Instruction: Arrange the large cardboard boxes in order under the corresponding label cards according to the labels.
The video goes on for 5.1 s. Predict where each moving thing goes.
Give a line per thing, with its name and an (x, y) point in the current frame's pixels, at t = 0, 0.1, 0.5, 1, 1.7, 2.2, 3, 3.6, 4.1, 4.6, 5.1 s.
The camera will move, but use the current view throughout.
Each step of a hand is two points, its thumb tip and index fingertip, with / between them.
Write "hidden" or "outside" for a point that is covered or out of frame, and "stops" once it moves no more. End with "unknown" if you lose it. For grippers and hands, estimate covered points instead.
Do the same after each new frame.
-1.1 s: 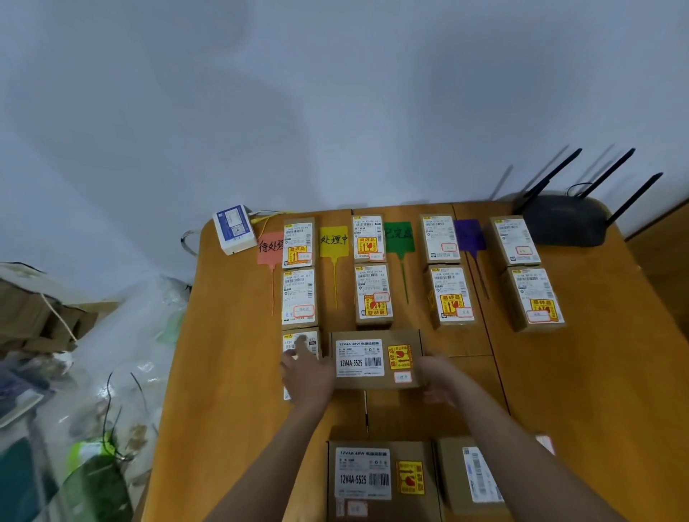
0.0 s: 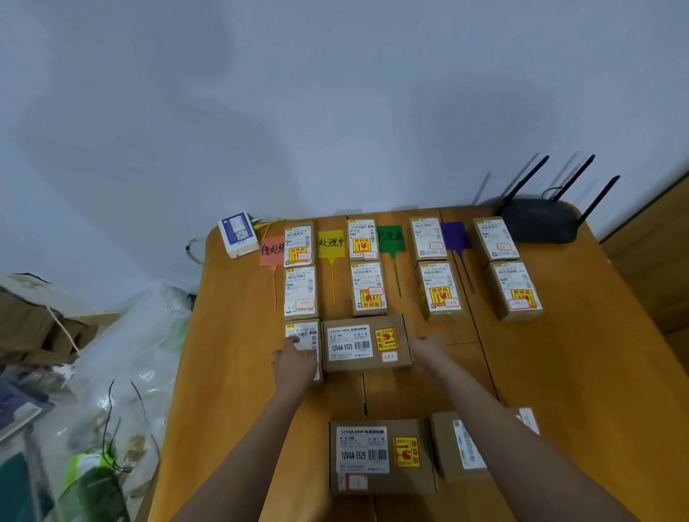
wide cardboard box with 12V4A-5525 label: (381, 457) (381, 457) (381, 457) (372, 449) (376, 389) (477, 382) (573, 346) (565, 344) stops
cardboard box with yellow fragile sticker on white shipping label: (487, 442) (487, 442) (487, 442) (487, 442) (487, 442) (487, 442) (487, 442) (487, 442) (487, 442) (495, 401) (437, 320)
left hand: (310, 353)/(300, 340) (319, 360)/(317, 355) (327, 417)/(329, 428) (336, 418)/(350, 436) (297, 369)/(311, 376) (431, 364)/(439, 372) (567, 328)/(566, 333) (556, 328)/(548, 333) (515, 394)/(511, 405) (506, 386)/(484, 388) (458, 347)/(418, 310)
right hand: (410, 344)/(414, 341) (399, 359)/(400, 363) (423, 424)/(422, 427) (415, 414)/(407, 426) (440, 374)/(434, 372) (543, 374)/(533, 374) (622, 341)/(616, 344) (614, 337)/(603, 342) (583, 389)/(576, 396) (560, 399)/(552, 395) (512, 375)/(502, 348)

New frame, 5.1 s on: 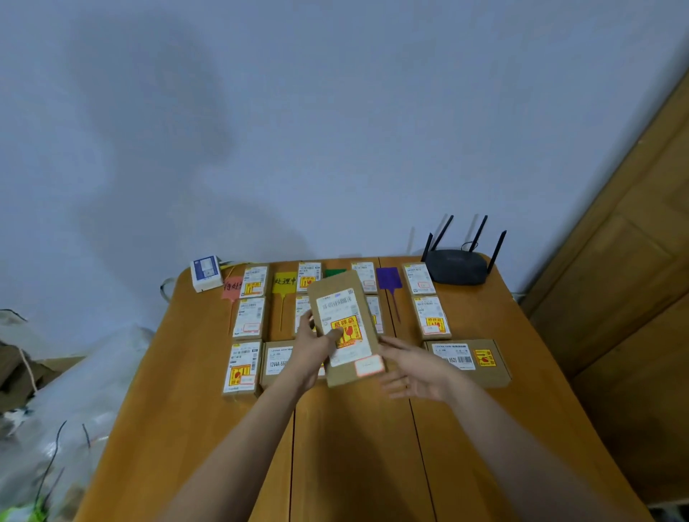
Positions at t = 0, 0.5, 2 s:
cardboard box with yellow fragile sticker on white shipping label: (344, 327) (357, 362) (376, 375)
left hand: (340, 333)/(318, 310) (327, 329)/(332, 336) (368, 345)/(372, 351)
right hand: (372, 349)/(379, 339) (386, 330)/(379, 341) (390, 345)/(390, 352)

